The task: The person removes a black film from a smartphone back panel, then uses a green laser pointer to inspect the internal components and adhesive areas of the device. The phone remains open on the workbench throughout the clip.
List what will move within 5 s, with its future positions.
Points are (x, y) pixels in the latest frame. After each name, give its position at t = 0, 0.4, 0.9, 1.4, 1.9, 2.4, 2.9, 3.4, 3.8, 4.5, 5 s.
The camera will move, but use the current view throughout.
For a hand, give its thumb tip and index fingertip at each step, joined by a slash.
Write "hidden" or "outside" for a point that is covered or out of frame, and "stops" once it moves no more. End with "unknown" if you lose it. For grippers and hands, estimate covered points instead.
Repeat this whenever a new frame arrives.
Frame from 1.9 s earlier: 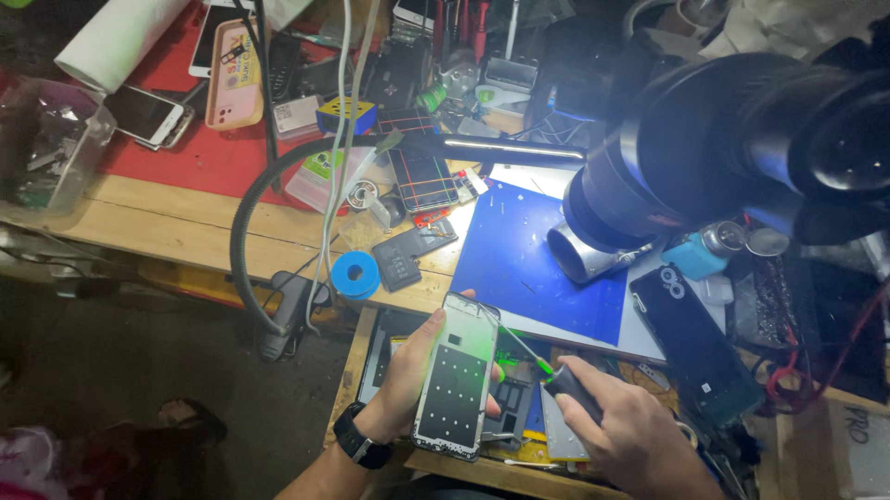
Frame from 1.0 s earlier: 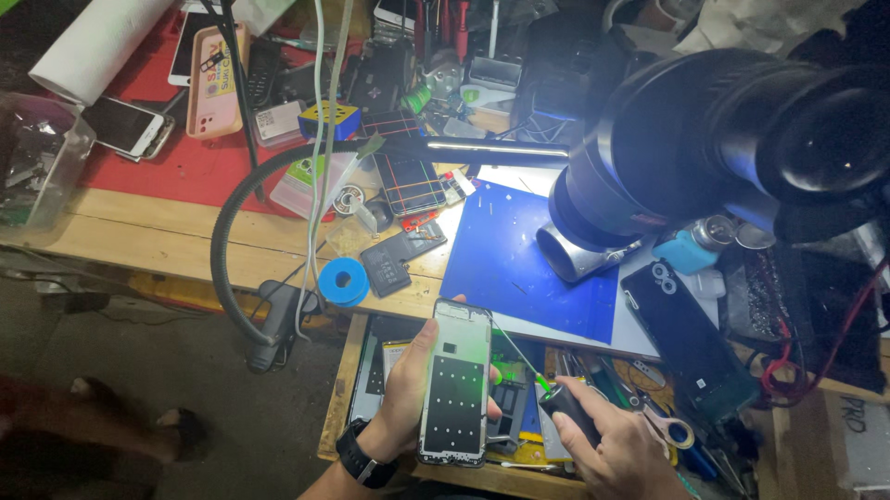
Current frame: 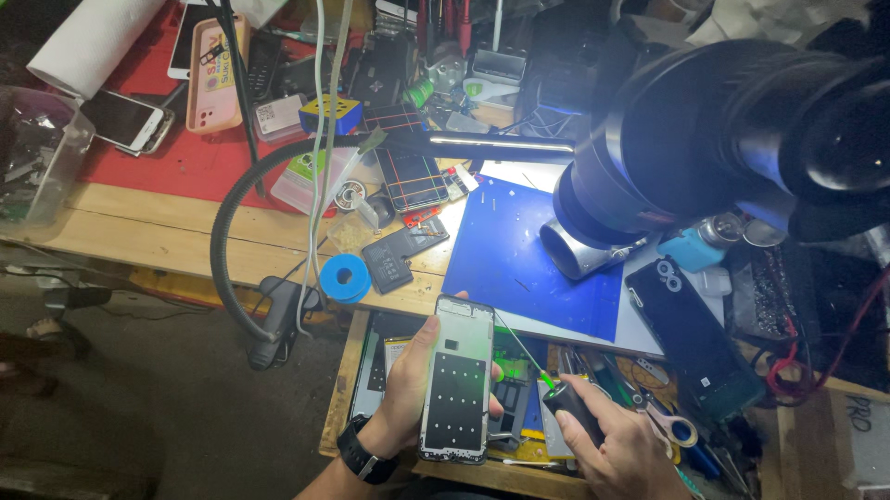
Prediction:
silver phone frame with dotted black panel: (458, 379) (458, 380) (475, 389) (487, 391) (492, 392) (490, 393) (490, 392) (490, 391) (490, 389) (463, 418) (461, 472)
black rotary tool with green light: (569, 408) (569, 415) (568, 430) (547, 440) (547, 442) (542, 437) (541, 437) (543, 437) (550, 431) (569, 435) outside
left hand: (430, 316)/(470, 296) (431, 318)/(469, 297) (461, 338)/(490, 358) (471, 351)/(496, 336) (456, 331)/(484, 305) (452, 330)/(484, 307) (449, 329)/(484, 306) (455, 330)/(486, 305) (451, 328)/(483, 300) (437, 332)/(487, 335) (448, 378)/(492, 384)
right hand: (565, 415)/(570, 374) (568, 423)/(573, 378) (561, 438)/(568, 395) (539, 438)/(539, 407) (538, 438)/(534, 408) (535, 438)/(530, 409) (535, 435)/(530, 406) (537, 434)/(530, 407) (540, 429)/(531, 401) (561, 448)/(555, 408) outside/(558, 472)

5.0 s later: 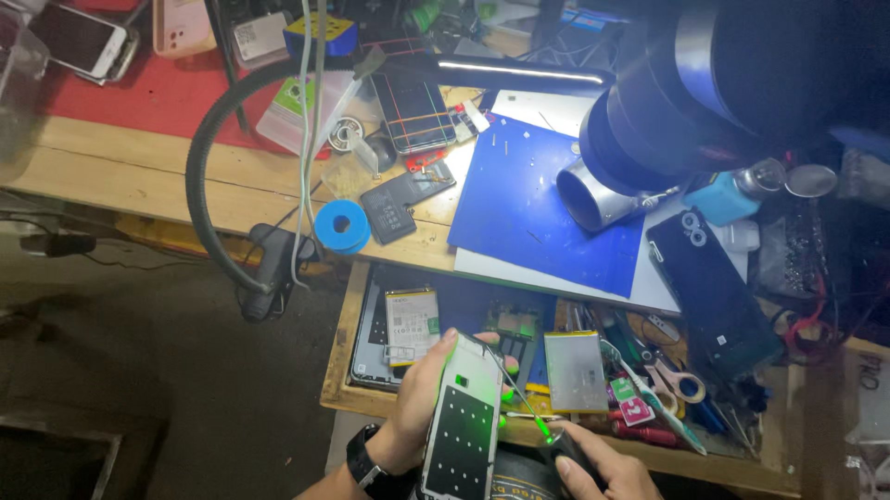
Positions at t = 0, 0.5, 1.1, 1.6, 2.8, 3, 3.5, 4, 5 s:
black rotary tool with green light: (569, 457) (560, 450) (554, 446) stops

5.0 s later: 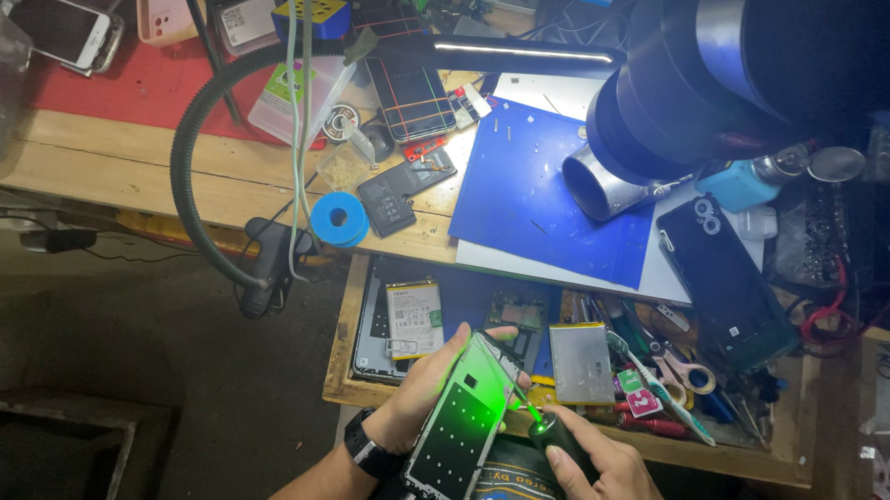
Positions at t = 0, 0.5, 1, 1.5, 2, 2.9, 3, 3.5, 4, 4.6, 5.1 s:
left hand: (463, 326)/(513, 332) (463, 327)/(510, 332) (461, 326)/(511, 334) (462, 327)/(512, 336) (461, 327)/(510, 337) (459, 328)/(500, 342) (459, 328)/(500, 343) (459, 327)/(499, 344) (455, 327)/(501, 343) (458, 328)/(506, 337) (457, 326)/(506, 333)

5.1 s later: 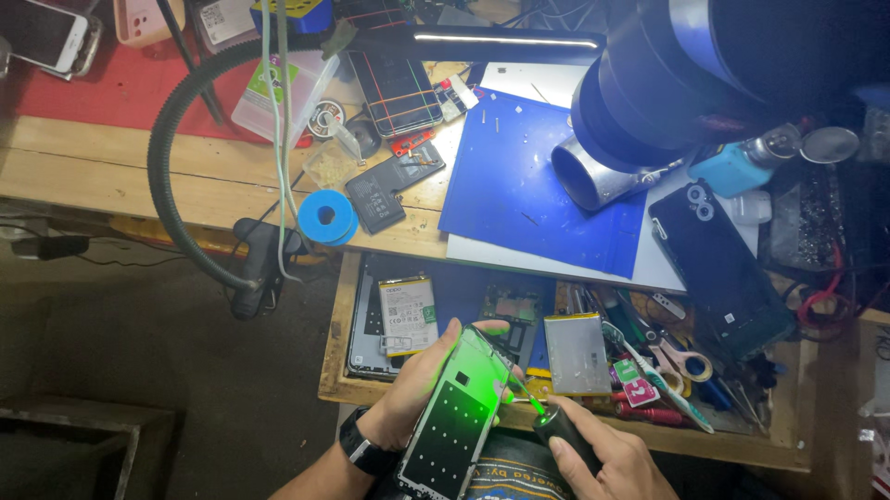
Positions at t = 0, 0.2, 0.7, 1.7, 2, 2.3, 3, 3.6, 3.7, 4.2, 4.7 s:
black rotary tool with green light: (563, 433) (570, 440) (570, 430) (582, 412) (598, 417) (615, 416) (602, 424) (607, 419) (599, 416) (596, 412) (582, 424)
right hand: (559, 442)/(555, 396) (562, 445)/(557, 394) (561, 437)/(566, 386) (572, 421)/(574, 367) (588, 427)/(589, 378) (606, 429)/(602, 367) (590, 439)/(587, 384) (598, 434)/(595, 377) (593, 432)/(591, 377) (591, 426)/(586, 370) (572, 435)/(567, 382)

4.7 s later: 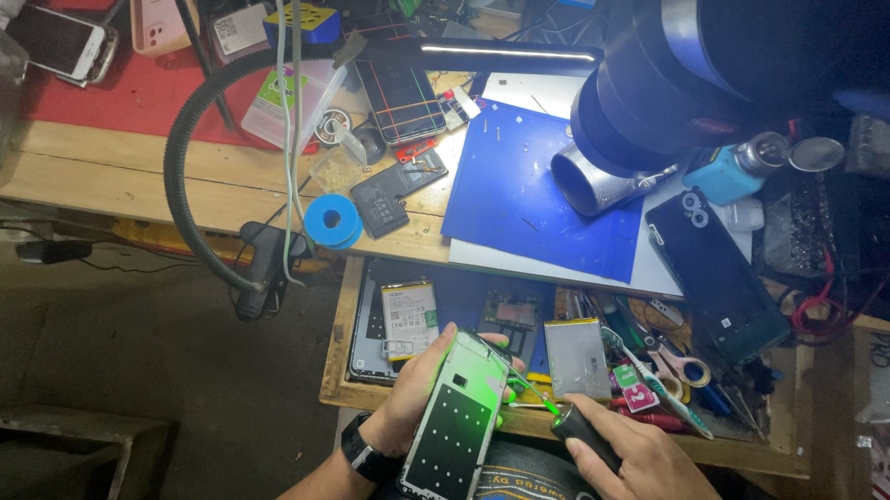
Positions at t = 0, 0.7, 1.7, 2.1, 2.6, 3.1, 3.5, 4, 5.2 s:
silver phone frame with dotted black panel: (456, 417) (481, 416) (486, 413) stops
black rotary tool with green light: (581, 433) (577, 445) (552, 452) (551, 451) (552, 450) (553, 448) (550, 450) (549, 451) (560, 454)
left hand: (448, 324)/(503, 339) (443, 330)/(492, 322) (434, 336)/(491, 323) (434, 332)/(491, 323) (435, 332)/(491, 322) (437, 330)/(493, 322) (437, 329)/(494, 323) (436, 330)/(493, 324) (430, 331)/(484, 314)
right hand: (571, 443)/(566, 391) (570, 449)/(568, 405) (554, 457)/(544, 413) (548, 456)/(540, 414) (548, 455)/(540, 413) (550, 454)/(542, 409) (546, 458)/(538, 412) (549, 457)/(539, 412) (561, 457)/(551, 414)

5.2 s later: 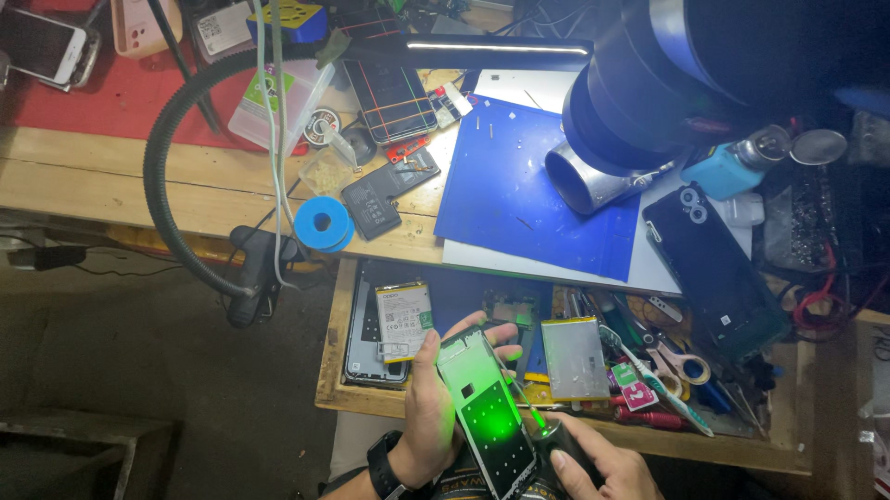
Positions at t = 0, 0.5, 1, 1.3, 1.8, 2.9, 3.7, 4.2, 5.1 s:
silver phone frame with dotted black panel: (487, 412) (486, 409) (470, 394) (470, 398) (471, 399) (467, 401) (463, 390) (475, 359) (514, 349)
black rotary tool with green light: (560, 450) (560, 445) (578, 458) (582, 468) (576, 466) (571, 466) (578, 451) (568, 388) (592, 408)
left hand: (427, 330)/(482, 312) (426, 327)/(487, 314) (414, 309)/(477, 302) (423, 314)/(481, 306) (417, 322)/(482, 315) (406, 317)/(486, 325) (400, 311)/(479, 311) (387, 311)/(460, 285) (466, 337)/(492, 323)
right hand: (561, 453)/(552, 410) (560, 451)/(555, 404) (574, 469)/(564, 421) (581, 477)/(570, 432) (574, 476)/(565, 430) (572, 474)/(561, 427) (570, 466)/(562, 413) (534, 392)/(547, 353) (571, 416)/(571, 382)

